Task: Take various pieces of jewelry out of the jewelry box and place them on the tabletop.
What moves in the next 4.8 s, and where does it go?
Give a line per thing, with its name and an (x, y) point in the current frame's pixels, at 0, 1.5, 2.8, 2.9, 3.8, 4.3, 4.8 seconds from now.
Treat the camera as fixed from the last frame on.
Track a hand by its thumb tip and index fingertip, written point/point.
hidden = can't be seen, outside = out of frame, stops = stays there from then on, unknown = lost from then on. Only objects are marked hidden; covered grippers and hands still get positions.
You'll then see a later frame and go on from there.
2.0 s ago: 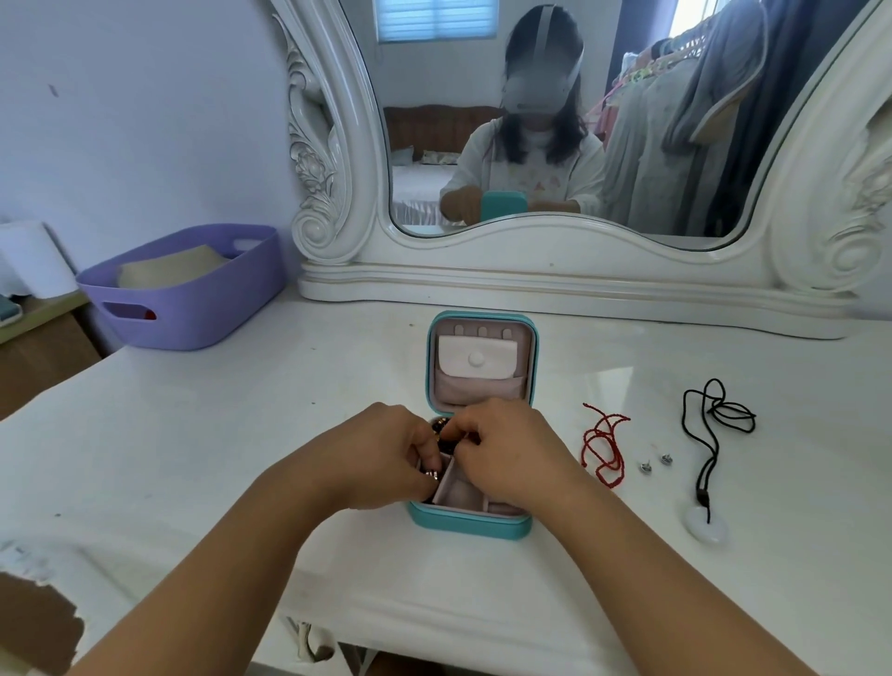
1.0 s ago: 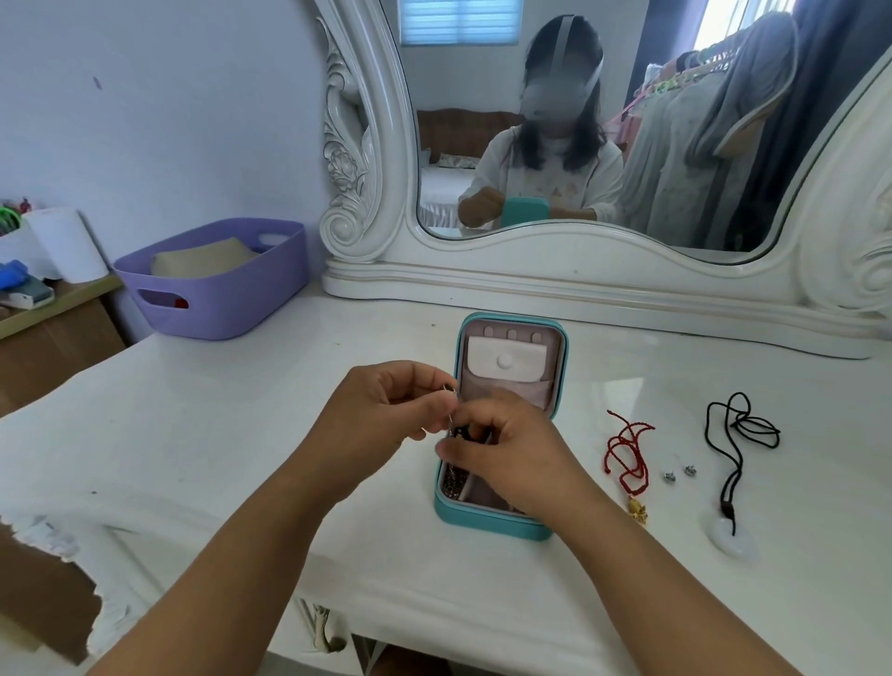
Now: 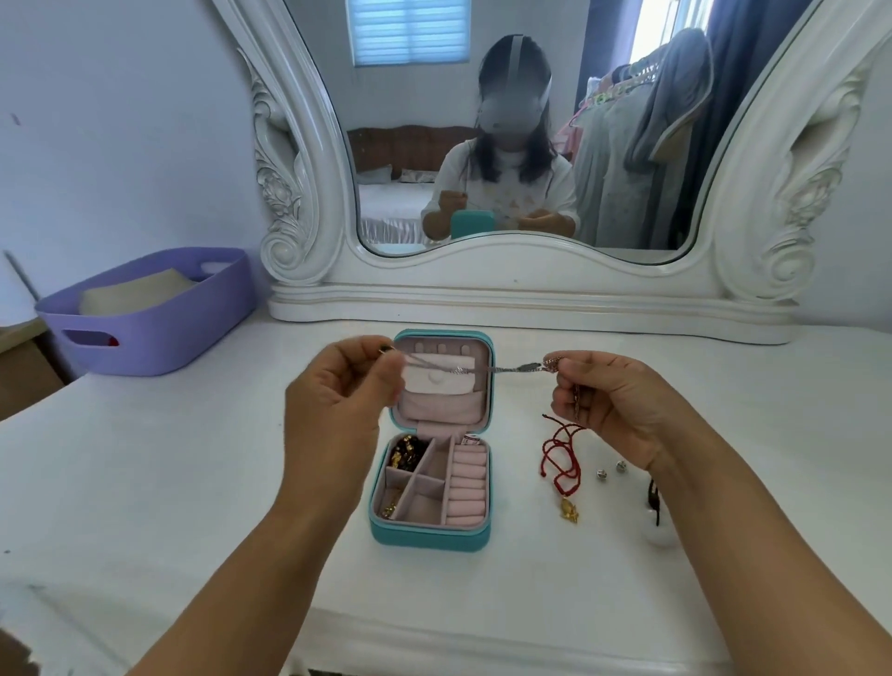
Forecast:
silver chain necklace: (488, 369) (571, 386) stops
thin gold necklace: (387, 510) (387, 510) (412, 399) (427, 392) (684, 385) (773, 486) (746, 377)
left hand: (397, 353)/(399, 345) (390, 461)/(392, 467) (409, 366)/(415, 386) (407, 338)/(422, 359) (621, 305)/(627, 291) (689, 395)/(707, 386) (709, 398)/(736, 386)
right hand: (554, 368)/(543, 363) (456, 403)/(449, 402) (415, 428)/(399, 405) (434, 412)/(415, 411) (716, 461)/(685, 466) (810, 499)/(795, 488) (780, 354)/(774, 338)

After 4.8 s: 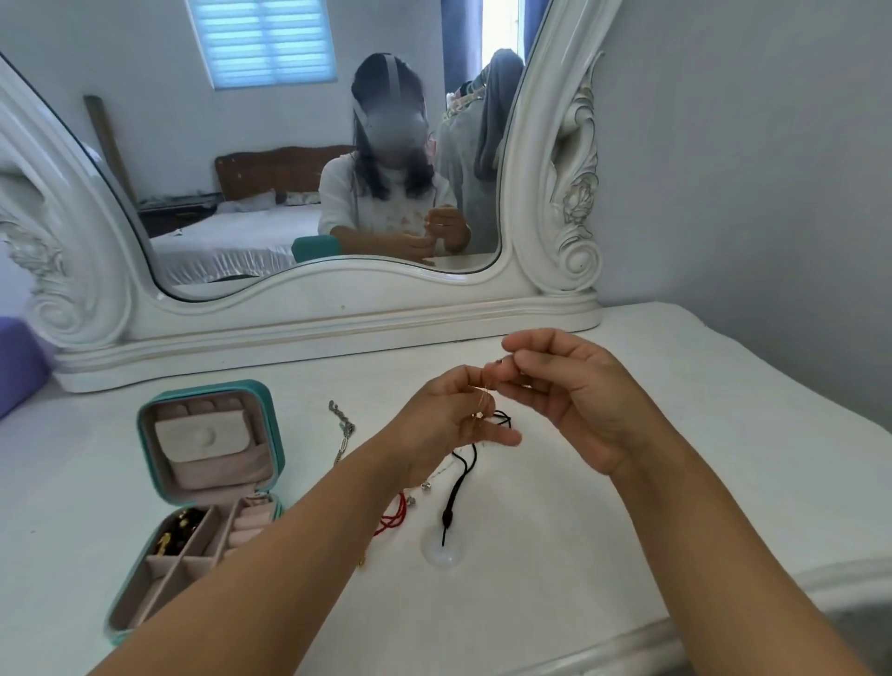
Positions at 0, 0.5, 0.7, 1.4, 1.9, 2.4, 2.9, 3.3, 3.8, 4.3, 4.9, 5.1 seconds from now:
thin gold necklace: (488, 383) (528, 401) (547, 431) (519, 488) stops
black and gold bead bracelet: (178, 532) (178, 532) (178, 532) (178, 532) (178, 532) (178, 532) (188, 514) (154, 504) (109, 447) (316, 584) (348, 625) (348, 625)
left hand: (487, 403)/(505, 387) (481, 371)/(489, 358) (527, 374)/(531, 365) (520, 345)/(529, 348) (357, 429)/(365, 428) (145, 507)/(149, 506) (183, 512)/(193, 486) (154, 491)/(165, 480) (110, 409)/(122, 416) (298, 571)/(297, 561) (320, 585)/(321, 596) (311, 588)/(309, 592)
right hand: (513, 356)/(501, 344) (586, 431)/(576, 423) (571, 492)/(574, 492) (578, 502)/(574, 501) (420, 491)/(420, 484) (241, 550)/(234, 548) (209, 543)/(196, 539) (202, 538)/(183, 527) (168, 469)/(180, 425) (318, 562)/(325, 553) (399, 538)/(394, 560) (399, 536)/(396, 559)

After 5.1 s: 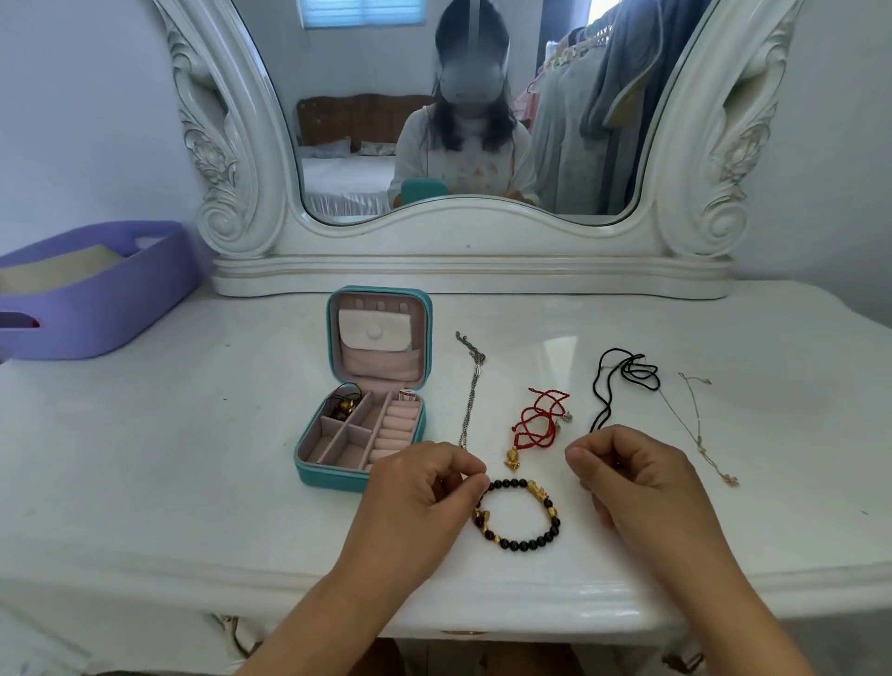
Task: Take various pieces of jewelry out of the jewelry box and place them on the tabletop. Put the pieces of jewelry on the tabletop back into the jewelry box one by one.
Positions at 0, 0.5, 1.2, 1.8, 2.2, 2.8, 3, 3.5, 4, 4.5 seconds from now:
red cord necklace with gold pendant: (538, 422) (538, 422) (534, 408) (513, 403) (515, 404) (501, 408) stops
small silver earring: (536, 432) (536, 432) (536, 432) (536, 432) (536, 432) (536, 432) (536, 432) (515, 432) hidden hidden
left hand: (487, 477)/(496, 478) (489, 476)/(496, 476) (528, 411)/(535, 399) (519, 413)/(520, 416) (521, 414)/(529, 402) (471, 400)/(492, 376) (474, 406)/(482, 382) (469, 415)/(474, 385) (457, 413)/(469, 401) (453, 407)/(460, 399)
right hand: (568, 448)/(569, 467) (567, 452)/(569, 470) (589, 421)/(586, 420) (557, 414)/(545, 416) (550, 420)/(550, 436) (573, 404)/(555, 400) (571, 412)/(553, 421) (518, 429)/(507, 427) (537, 426)/(523, 425) (519, 404)/(509, 410)

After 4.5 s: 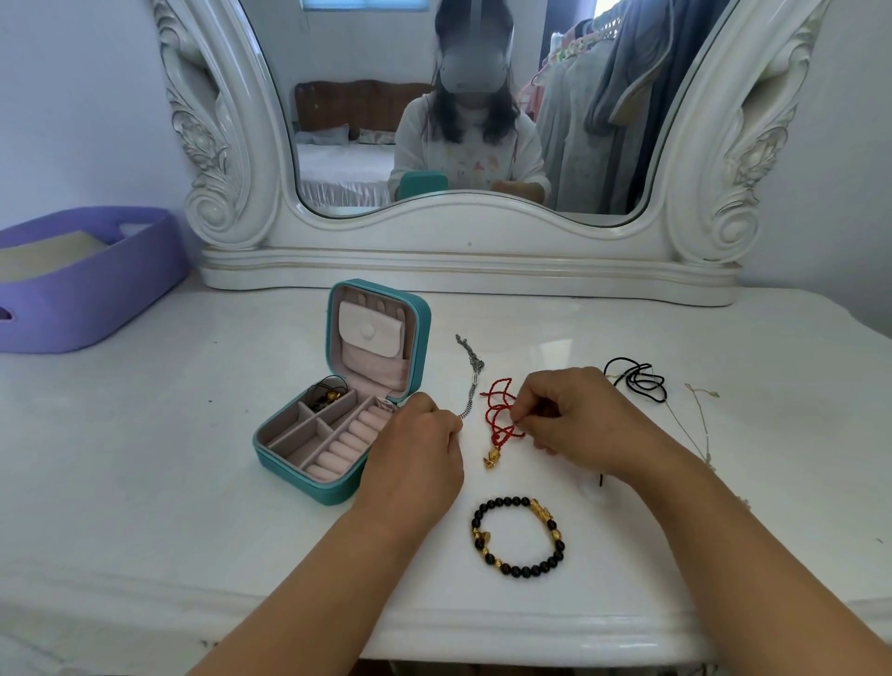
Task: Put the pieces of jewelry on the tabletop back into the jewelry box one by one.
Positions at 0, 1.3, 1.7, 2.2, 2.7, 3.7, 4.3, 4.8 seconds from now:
red cord necklace with gold pendant: (499, 417) (570, 425) (603, 419) (594, 412) (529, 329) (281, 363) (298, 412) (317, 432)
black cord necklace with white pendant: (631, 382) (631, 382) (631, 382) (656, 430) (591, 365) (268, 403) (281, 449) (327, 454)
left hand: (453, 417)/(460, 408) (566, 404)/(557, 410) (610, 422)/(590, 428) (598, 427)/(603, 436) (524, 344)/(523, 346) (282, 373)/(293, 372) (268, 424)/(292, 410) (297, 452)/(310, 446)
right hand: (523, 416)/(512, 422) (707, 406)/(697, 398) (660, 440)/(654, 432) (600, 447)/(568, 391) (581, 335)/(585, 332) (309, 340)/(304, 329) (327, 421)/(303, 424) (336, 443)/(326, 441)

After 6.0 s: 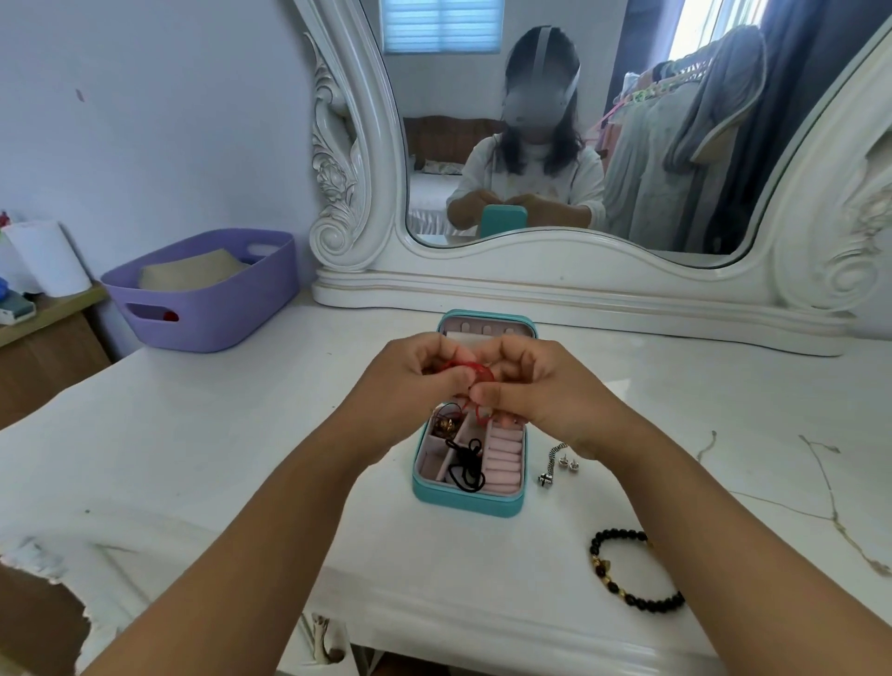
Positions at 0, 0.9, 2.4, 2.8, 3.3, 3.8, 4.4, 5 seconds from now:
red cord necklace with gold pendant: (474, 376) (478, 407) (482, 412) (477, 428) stops
left hand: (469, 372)/(476, 367) (463, 414)/(479, 397) (491, 427)/(488, 407) (471, 420)/(484, 409) (480, 433)/(492, 432) (501, 504)/(488, 454) (494, 457)/(479, 478) (490, 464)/(497, 469)
right hand: (471, 398)/(457, 366) (497, 421)/(474, 406) (485, 423)/(479, 420) (482, 426)/(471, 425) (485, 470)/(478, 455) (473, 468)/(470, 469) (606, 467)/(605, 471) (632, 542)/(628, 541)

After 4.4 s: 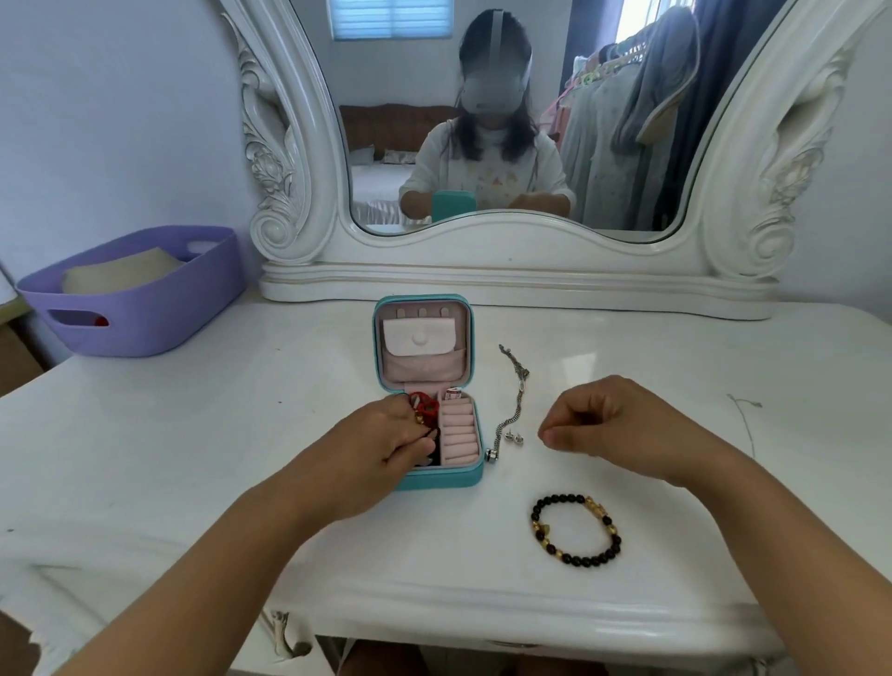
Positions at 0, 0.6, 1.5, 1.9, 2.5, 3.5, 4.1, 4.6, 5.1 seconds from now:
black and gold bead bracelet: (576, 530) (573, 531) (417, 412) (383, 421) (380, 429) (374, 429) (393, 444) (391, 457) hidden
left hand: (436, 436)/(426, 459) (433, 443)/(442, 449) (447, 456)/(445, 397) (384, 431)/(399, 393) (384, 445)/(370, 414) (361, 417)/(359, 409) (388, 429)/(399, 427) (395, 435)/(397, 435) (453, 402)/(453, 408)
right hand: (542, 436)/(542, 441) (569, 505)/(565, 504) (425, 383)/(426, 378) (393, 394)/(390, 381) (391, 427)/(373, 410) (383, 441)/(374, 438) (393, 443)/(389, 425) (409, 432)/(382, 431) (477, 404)/(470, 402)

